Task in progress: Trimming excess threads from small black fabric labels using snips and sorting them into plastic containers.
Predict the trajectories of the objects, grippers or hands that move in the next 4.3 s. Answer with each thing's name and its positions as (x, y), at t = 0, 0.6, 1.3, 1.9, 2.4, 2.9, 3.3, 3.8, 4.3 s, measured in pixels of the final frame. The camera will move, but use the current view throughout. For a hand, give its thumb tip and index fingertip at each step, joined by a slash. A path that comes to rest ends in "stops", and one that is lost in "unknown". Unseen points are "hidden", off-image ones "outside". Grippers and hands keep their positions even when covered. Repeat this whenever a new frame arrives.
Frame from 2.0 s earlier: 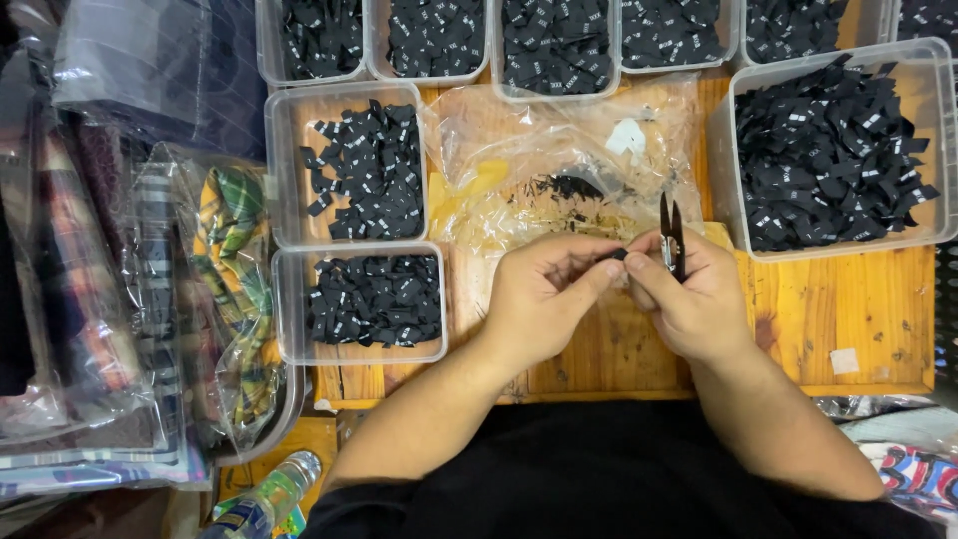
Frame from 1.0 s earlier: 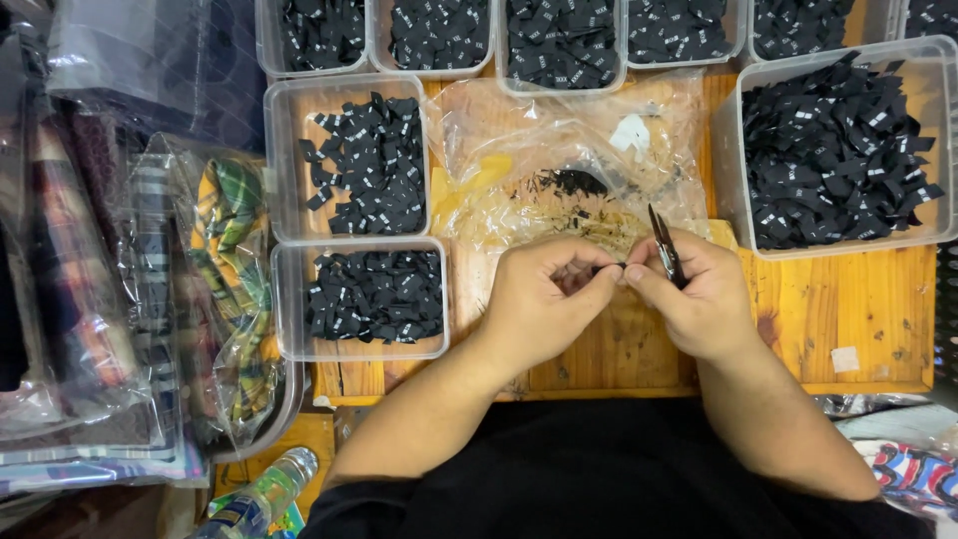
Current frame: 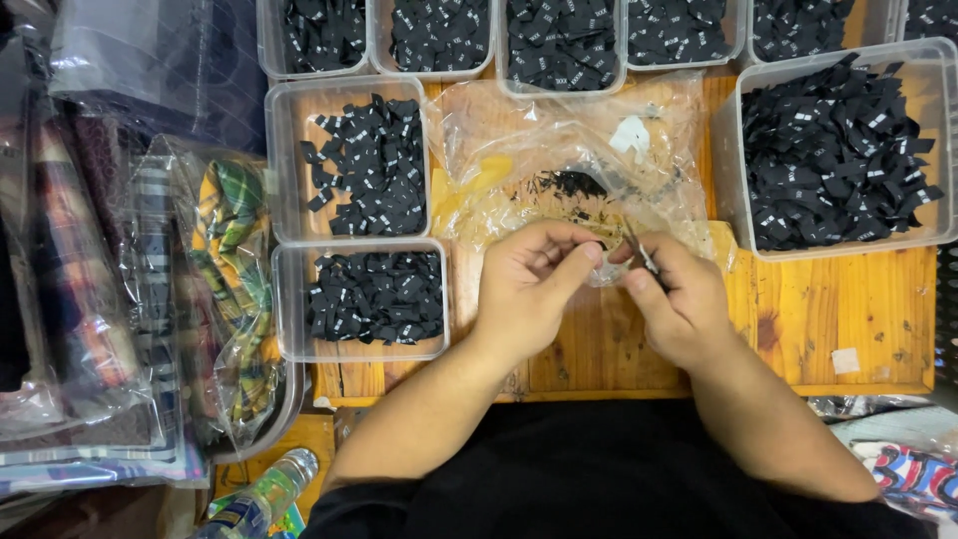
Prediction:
black metal thread snips: (641, 258) (609, 257) (611, 257) (611, 257) (615, 256) (615, 256) (620, 253) (672, 244) hidden
right hand: (634, 264)/(617, 260) (618, 264)/(601, 278) (620, 260)/(605, 277) (620, 263)/(608, 281) (623, 260)/(609, 276) (624, 259)/(612, 278) (631, 258)/(616, 284) (636, 253)/(626, 247) (621, 430)/(557, 383)

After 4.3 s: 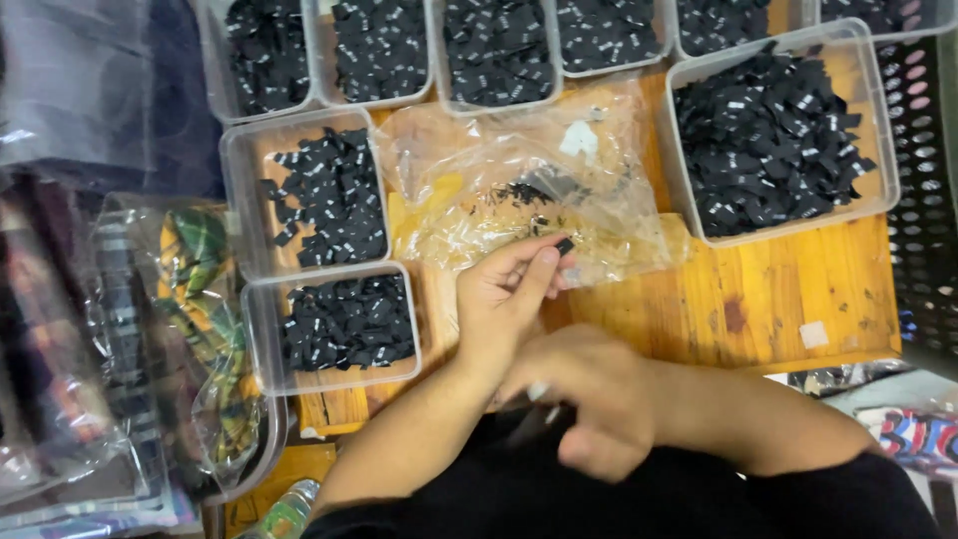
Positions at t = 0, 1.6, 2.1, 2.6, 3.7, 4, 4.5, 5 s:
black metal thread snips: hidden (600, 280) (688, 282) (746, 170) (822, 177) (811, 204) (691, 263) (607, 268)
small black fabric label: hidden hidden hidden hidden hidden hidden (646, 260) (567, 271)
right hand: (561, 431)/(508, 391) (576, 290)/(589, 252) (658, 278)/(663, 245) (757, 190)/(747, 148) (756, 174)/(790, 186) (736, 199)/(776, 219) (628, 286)/(665, 292) (561, 291)/(577, 279)

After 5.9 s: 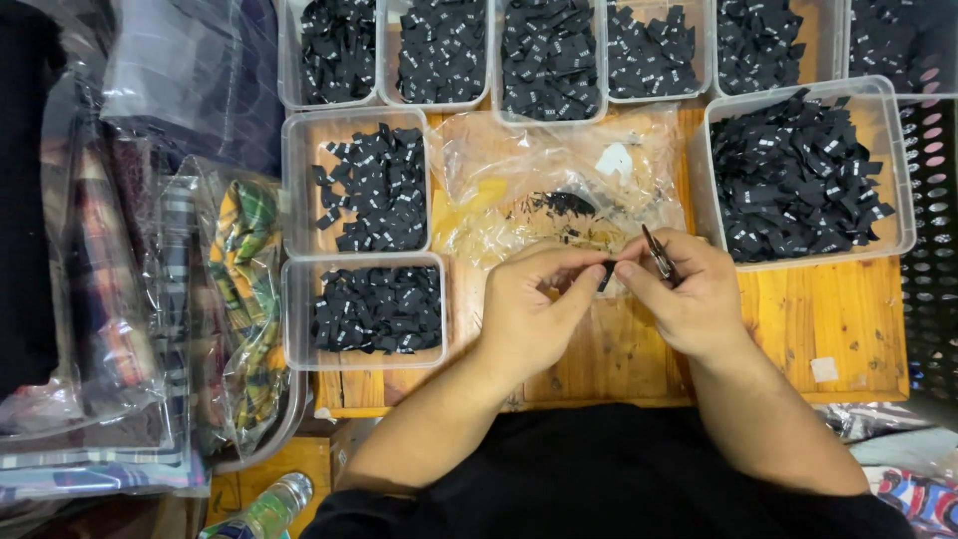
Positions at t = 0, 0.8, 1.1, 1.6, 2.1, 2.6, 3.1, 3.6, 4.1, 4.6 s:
black metal thread snips: (660, 259) (629, 259) (611, 262) (602, 264) (590, 263) (584, 266) (584, 265) (581, 262) (584, 257) (584, 265)
small black fabric label: (606, 274) (590, 249) (590, 252) (586, 254) (573, 252) stops
left hand: (601, 270)/(606, 253) (584, 258)/(583, 244) (585, 257)/(586, 247) (582, 258)/(584, 250) (565, 256)/(569, 249) stops
right hand: (617, 260)/(620, 252) (650, 265)/(608, 276) (628, 269)/(600, 277) (615, 275)/(600, 292) (600, 268)/(590, 285) stops

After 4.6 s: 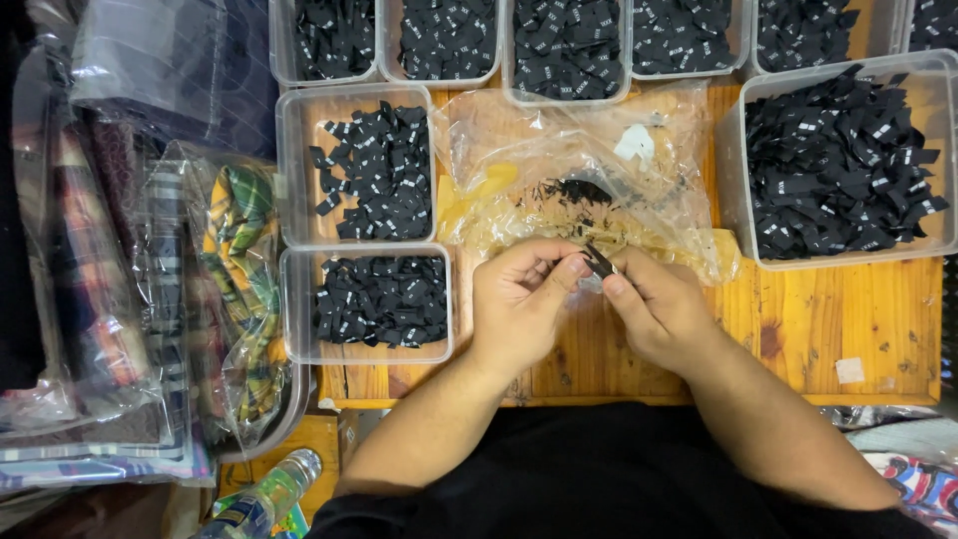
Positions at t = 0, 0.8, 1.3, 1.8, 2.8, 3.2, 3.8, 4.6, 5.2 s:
black metal thread snips: (600, 264) (599, 265) (599, 264) (602, 261) (643, 262) (643, 261) (647, 262) (612, 255) (602, 266)
small black fabric label: (584, 255) (585, 256) (585, 254) (590, 253) (589, 258) (601, 259) (602, 266) (582, 249) (578, 255)
left hand: (580, 253)/(582, 248) (583, 255)/(585, 250) (582, 255)/(584, 247) (585, 254)/(584, 247) (583, 257)/(575, 243) (595, 258)/(591, 242) (606, 268)/(614, 251) (574, 255)/(582, 247) (574, 259)/(582, 253)
right hand: (612, 268)/(606, 290) (612, 272)/(605, 291) (611, 270)/(607, 290) (615, 261)/(609, 289) (611, 272)/(610, 261) (609, 268)/(611, 255) (614, 269)/(617, 265) (628, 265)/(599, 271) (606, 276)/(602, 282)

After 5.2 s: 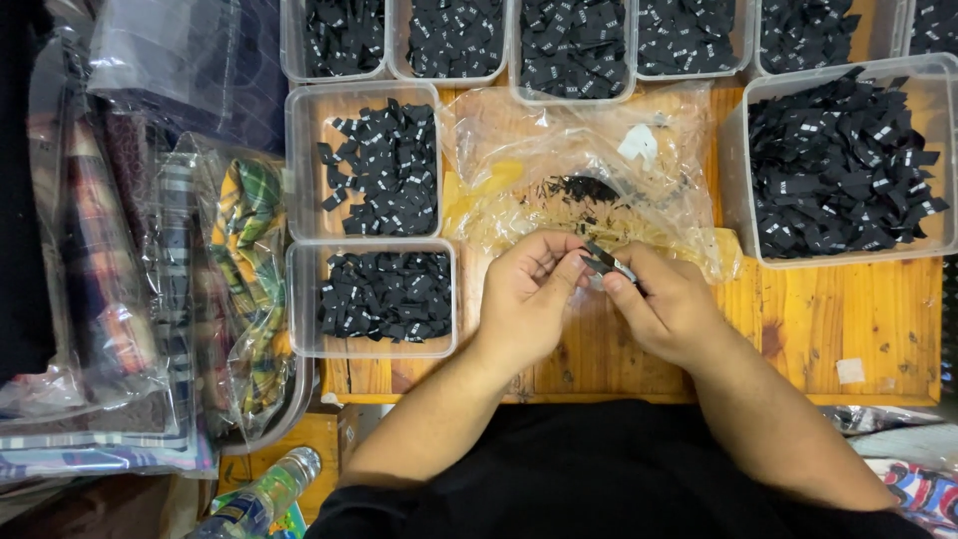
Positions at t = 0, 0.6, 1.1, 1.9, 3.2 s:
black metal thread snips: (606, 262) (605, 262) (605, 262) (625, 245) (654, 273)
left hand: (580, 254)/(587, 248) (580, 255)/(584, 248) (579, 253)/(583, 246) (556, 246)/(585, 228) (602, 274)/(618, 229)
right hand: (610, 271)/(607, 278) (614, 269)/(609, 280) (612, 270)/(608, 281) (635, 255)/(613, 261) (620, 265)/(623, 248)

